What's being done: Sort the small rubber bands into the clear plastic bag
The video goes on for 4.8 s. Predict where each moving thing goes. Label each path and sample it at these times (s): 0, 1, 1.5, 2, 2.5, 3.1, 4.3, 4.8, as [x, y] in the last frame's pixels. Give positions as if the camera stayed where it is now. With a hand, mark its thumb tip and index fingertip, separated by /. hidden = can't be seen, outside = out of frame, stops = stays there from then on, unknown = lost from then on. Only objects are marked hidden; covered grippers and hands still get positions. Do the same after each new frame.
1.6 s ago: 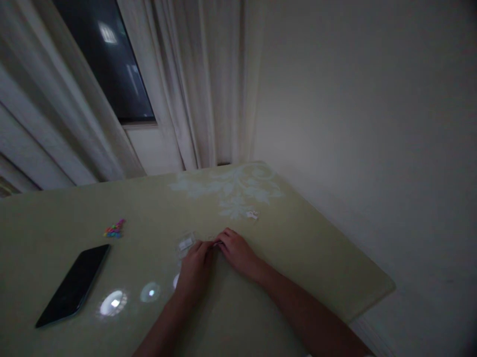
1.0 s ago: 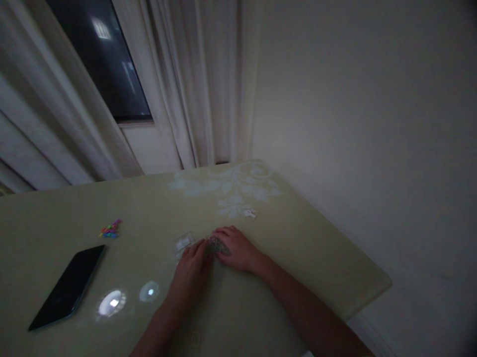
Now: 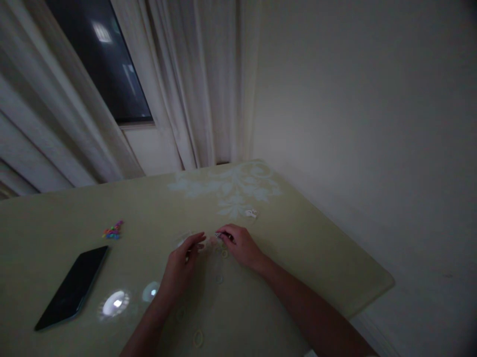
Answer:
left hand: [198, 246]/[203, 236] [183, 294]/[183, 290] [200, 265]/[200, 269] [206, 257]/[210, 248] [205, 255]/[205, 255] [205, 297]/[204, 286] [207, 256]/[211, 257] [205, 255]/[209, 258]
right hand: [221, 235]/[214, 234] [222, 235]/[215, 234] [223, 235]/[215, 233] [220, 236]/[215, 234] [220, 237]/[215, 234] [221, 236]/[217, 234] [220, 248]/[219, 249] [220, 245]/[220, 246]

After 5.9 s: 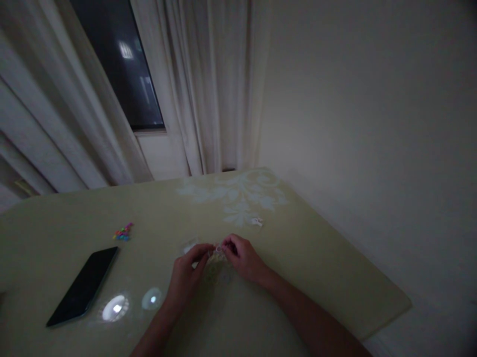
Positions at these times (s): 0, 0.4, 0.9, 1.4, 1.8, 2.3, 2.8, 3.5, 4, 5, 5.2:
bunch of light blue rubber bands: [211, 252] [213, 253] [209, 251] [214, 253] [200, 247] [206, 252] [213, 257] [198, 246] [212, 256] [206, 252] [206, 250]
left hand: [209, 253]/[214, 249] [211, 254]/[216, 249] [209, 251]/[214, 246] [212, 255]/[216, 248] [201, 246]/[201, 243] [206, 252]/[208, 249] [214, 256]/[216, 255] [200, 245]/[200, 243] [212, 255]/[215, 250] [203, 252]/[207, 248] [203, 251]/[206, 247]
right hand: [223, 247]/[223, 249] [219, 247]/[219, 250] [227, 246]/[225, 246] [216, 249]/[217, 254] [225, 279]/[224, 275] [221, 266]/[223, 267] [217, 254]/[218, 259] [207, 281]/[208, 277] [216, 252]/[217, 256] [215, 267]/[212, 258] [215, 269]/[214, 263]

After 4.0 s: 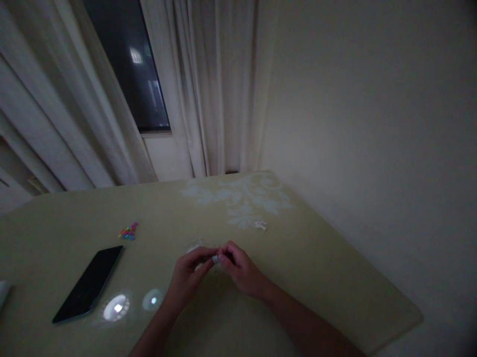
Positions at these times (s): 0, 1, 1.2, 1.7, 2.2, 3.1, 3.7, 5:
bunch of light blue rubber bands: [215, 259] [209, 254] [209, 252] [209, 253] [214, 258] [200, 248] [211, 259] [187, 258]
left hand: [215, 258]/[218, 252] [206, 254]/[211, 250] [206, 253]/[209, 249] [207, 253]/[209, 251] [214, 257]/[217, 256] [198, 248]/[202, 244] [211, 257]/[215, 256] [181, 258]/[197, 248]
right hand: [220, 255]/[220, 259] [218, 271]/[215, 261] [218, 272]/[217, 266] [219, 271]/[218, 267] [218, 254]/[219, 260] [212, 263]/[211, 265] [216, 253]/[217, 259] [222, 250]/[223, 252]

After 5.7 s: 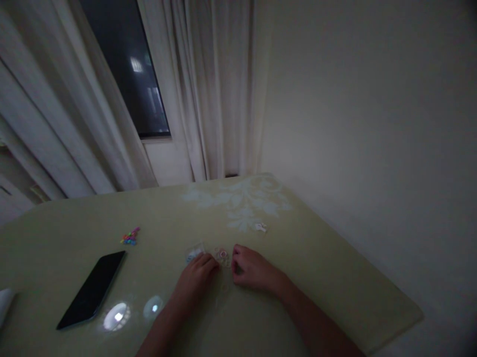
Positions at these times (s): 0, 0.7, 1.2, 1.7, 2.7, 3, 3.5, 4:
left hand: [215, 267]/[219, 271] [212, 263]/[216, 268] [217, 262]/[219, 259] [221, 263]/[224, 257] [218, 262]/[217, 264] [220, 264]/[224, 263] [217, 261]/[218, 261] [215, 260]/[214, 258]
right hand: [236, 277]/[234, 275] [229, 264]/[229, 262] [225, 259]/[229, 260] [223, 264]/[226, 266] [237, 266]/[236, 265] [226, 264]/[228, 264] [222, 272]/[224, 266] [224, 300]/[223, 296]

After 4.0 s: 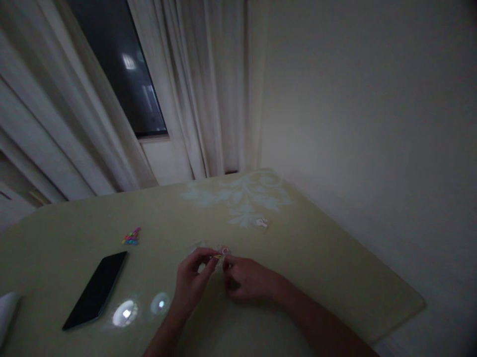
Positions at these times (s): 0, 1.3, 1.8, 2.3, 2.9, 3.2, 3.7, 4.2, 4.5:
bunch of yellow rubber bands: [217, 256] [217, 257] [219, 260] [221, 262] [187, 240] [184, 245] [187, 246] [191, 247] [191, 247]
left hand: [216, 257]/[216, 256] [218, 257]/[216, 258] [220, 258]/[221, 258] [222, 261]/[222, 258] [189, 241]/[187, 239] [183, 244]/[186, 242] [187, 262]/[195, 245] [216, 263]/[221, 264] [216, 265]/[222, 268]
right hand: [227, 296]/[226, 292] [225, 264]/[225, 263] [227, 247]/[230, 251] [224, 258]/[225, 261] [228, 248]/[231, 248] [227, 250]/[229, 251] [227, 250]/[229, 251] [231, 261]/[230, 257] [231, 262]/[231, 260]

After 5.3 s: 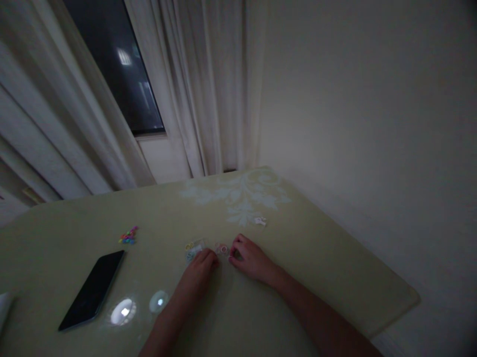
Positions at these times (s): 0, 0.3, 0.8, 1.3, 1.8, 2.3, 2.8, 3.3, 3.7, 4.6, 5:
bunch of pink rubber bands: [221, 249] [221, 251] [220, 253] [220, 257] [215, 251] [207, 247] [209, 247] [212, 251] [213, 252] [205, 248] [205, 247]
left hand: [214, 262]/[218, 266] [215, 255]/[217, 259] [220, 257]/[218, 252] [220, 258]/[223, 253] [215, 254]/[218, 250] [208, 248]/[211, 242] [209, 248]/[213, 243] [213, 249]/[210, 251] [214, 250]/[206, 255] [208, 247]/[207, 246] [209, 247]/[208, 245]
right hand: [231, 260]/[230, 258] [228, 257]/[228, 256] [220, 253]/[227, 254] [217, 261]/[222, 257] [221, 250]/[222, 249] [223, 253]/[222, 250] [224, 248]/[225, 247] [222, 248]/[224, 248] [220, 248]/[224, 248] [218, 257]/[215, 254] [221, 254]/[220, 253]

